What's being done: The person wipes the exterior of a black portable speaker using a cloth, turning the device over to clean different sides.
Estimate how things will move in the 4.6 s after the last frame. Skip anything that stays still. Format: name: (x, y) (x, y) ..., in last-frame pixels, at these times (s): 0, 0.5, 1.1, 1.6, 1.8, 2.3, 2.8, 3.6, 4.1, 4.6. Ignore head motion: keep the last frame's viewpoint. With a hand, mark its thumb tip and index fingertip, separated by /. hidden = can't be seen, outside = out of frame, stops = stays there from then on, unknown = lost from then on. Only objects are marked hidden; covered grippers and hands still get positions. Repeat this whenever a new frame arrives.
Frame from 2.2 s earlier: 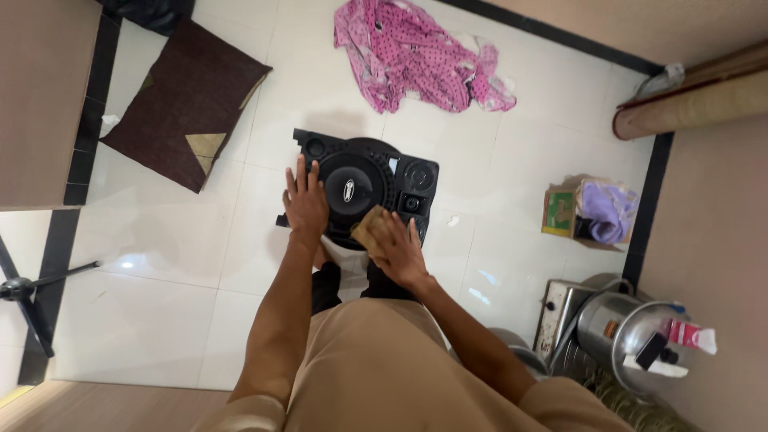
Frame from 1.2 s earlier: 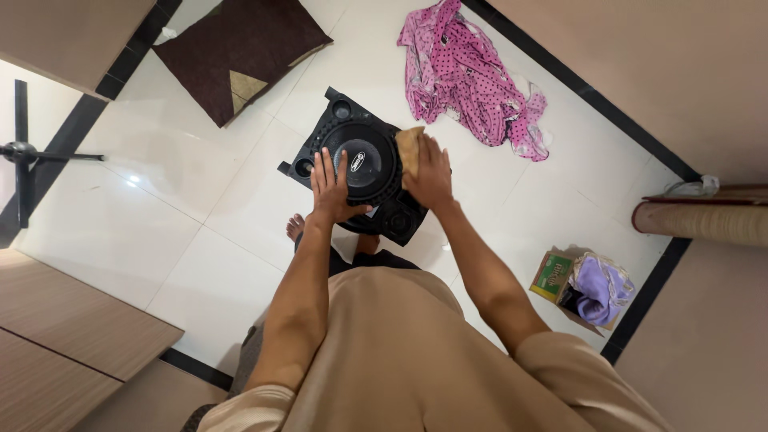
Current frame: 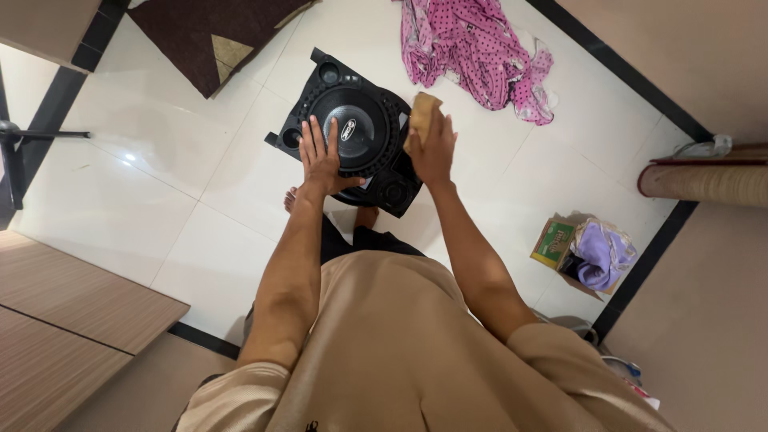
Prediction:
tan wiping cloth: (422, 118) (383, 171) (397, 119) (390, 141) (392, 127) (388, 137) (389, 129) stops
right hand: (410, 134)/(435, 105) (375, 199)/(387, 159) (392, 137)/(408, 105) (383, 164)/(397, 131) (387, 148)/(403, 114) (381, 161)/(397, 128) (383, 152)/(399, 118) stops

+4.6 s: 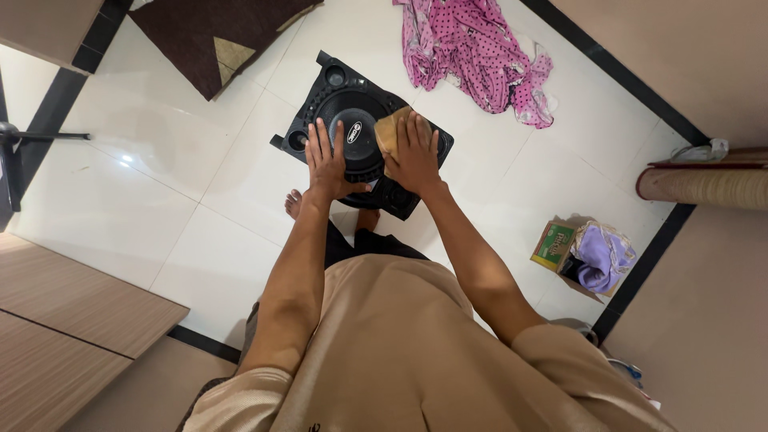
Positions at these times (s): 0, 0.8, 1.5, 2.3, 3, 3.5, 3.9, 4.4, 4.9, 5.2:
tan wiping cloth: (394, 132) (384, 162) (382, 144) (370, 135) (363, 145) (355, 114) (362, 147) (372, 170) (347, 107) (341, 123)
black portable speaker: (362, 137) (365, 137) (366, 137) (370, 135) (369, 137) (368, 140) (371, 140) (376, 142) (382, 152) (382, 157)
left hand: (371, 194)/(334, 124) (373, 194)/(338, 124) (373, 194)/(339, 124) (375, 187)/(341, 122) (377, 184)/(334, 123) (377, 196)/(334, 125) (375, 189)/(336, 125) (366, 193)/(319, 133) (360, 192)/(327, 131) (360, 197)/(333, 137)
right hand: (386, 157)/(403, 122) (377, 185)/(387, 149) (379, 161)/(386, 128) (365, 151)/(373, 116) (359, 170)/(363, 130) (352, 138)/(351, 94) (359, 174)/(358, 129) (369, 187)/(363, 156) (337, 121)/(340, 84) (335, 137)/(336, 99)

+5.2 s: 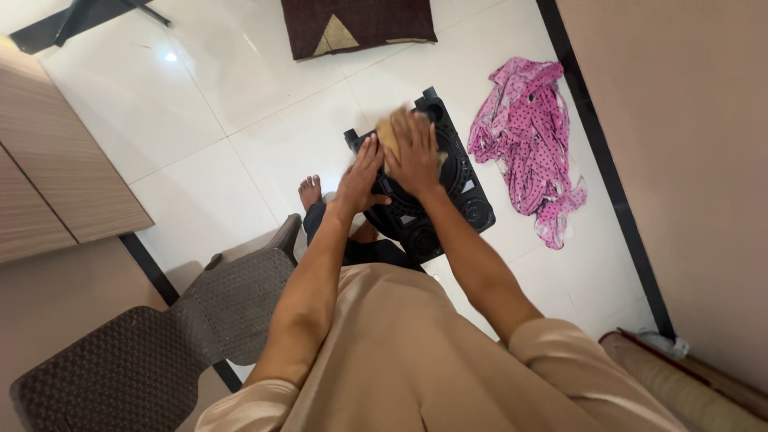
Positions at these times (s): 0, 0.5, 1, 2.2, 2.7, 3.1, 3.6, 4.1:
tan wiping cloth: (396, 134) (402, 211) (455, 195) (413, 132) (403, 132) (415, 116) (416, 127) (417, 139)
black portable speaker: (422, 178) (423, 179) (428, 183) (431, 181) (425, 179) (426, 177) (430, 185) (433, 192)
left hand: (388, 207)/(385, 144) (390, 206)/(387, 144) (397, 213)/(389, 148) (402, 206)/(381, 140) (397, 202)/(370, 127) (394, 201)/(372, 126) (399, 203)/(382, 137) (399, 197)/(384, 140)
right hand: (386, 145)/(399, 112) (394, 230)/(403, 201) (439, 201)/(459, 180) (395, 150)/(407, 117) (390, 154)/(397, 121) (390, 133)/(407, 99) (392, 147)/(411, 114) (395, 161)/(408, 126)

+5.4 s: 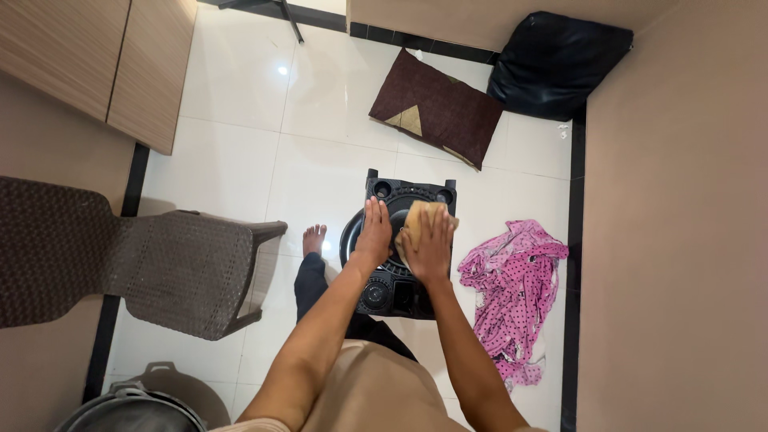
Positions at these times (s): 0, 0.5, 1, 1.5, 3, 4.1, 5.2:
tan wiping cloth: (424, 223) (419, 234) (422, 205) (432, 212) (419, 226) (413, 196) (418, 208)
left hand: (391, 251)/(381, 202) (394, 242)/(382, 198) (390, 229)/(380, 196) (387, 238)/(383, 196) (395, 241)/(385, 193) (386, 256)/(389, 190) (368, 259)/(397, 198)
right hand: (405, 233)/(427, 209) (399, 249)/(419, 221) (401, 216)/(420, 191) (414, 222)/(438, 197) (400, 241)/(422, 212) (395, 207)/(410, 186) (397, 216)/(421, 195)

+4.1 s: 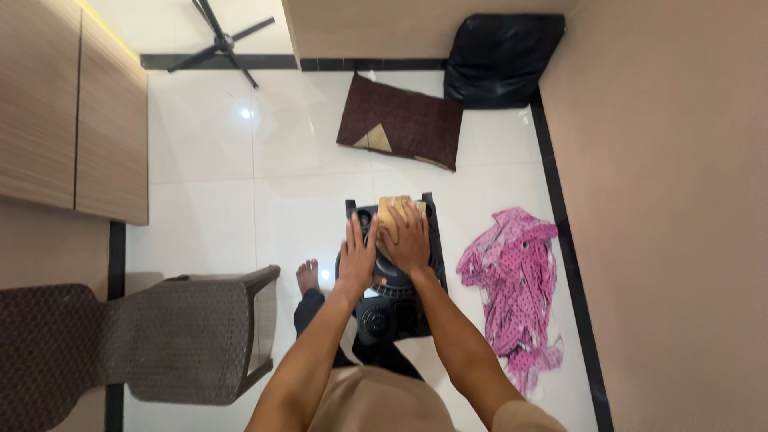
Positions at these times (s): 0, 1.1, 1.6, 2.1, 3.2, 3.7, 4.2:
tan wiping cloth: (397, 216) (404, 226) (403, 230) (408, 259) (408, 246) (409, 273) (399, 274)
black portable speaker: (395, 268) (391, 272) (395, 277) (407, 273) (411, 273) (409, 270) (405, 271)
left hand: (383, 281)/(371, 215) (366, 287)/(382, 221) (399, 300)/(372, 233) (409, 301)/(376, 232) (397, 300)/(382, 242) (389, 301)/(382, 240) (378, 292)/(380, 242)
right hand: (381, 230)/(392, 207) (386, 238)/(405, 212) (384, 250)/(399, 217) (401, 277)/(403, 255) (392, 269)/(398, 236) (392, 297)/(403, 261) (383, 294)/(393, 260)

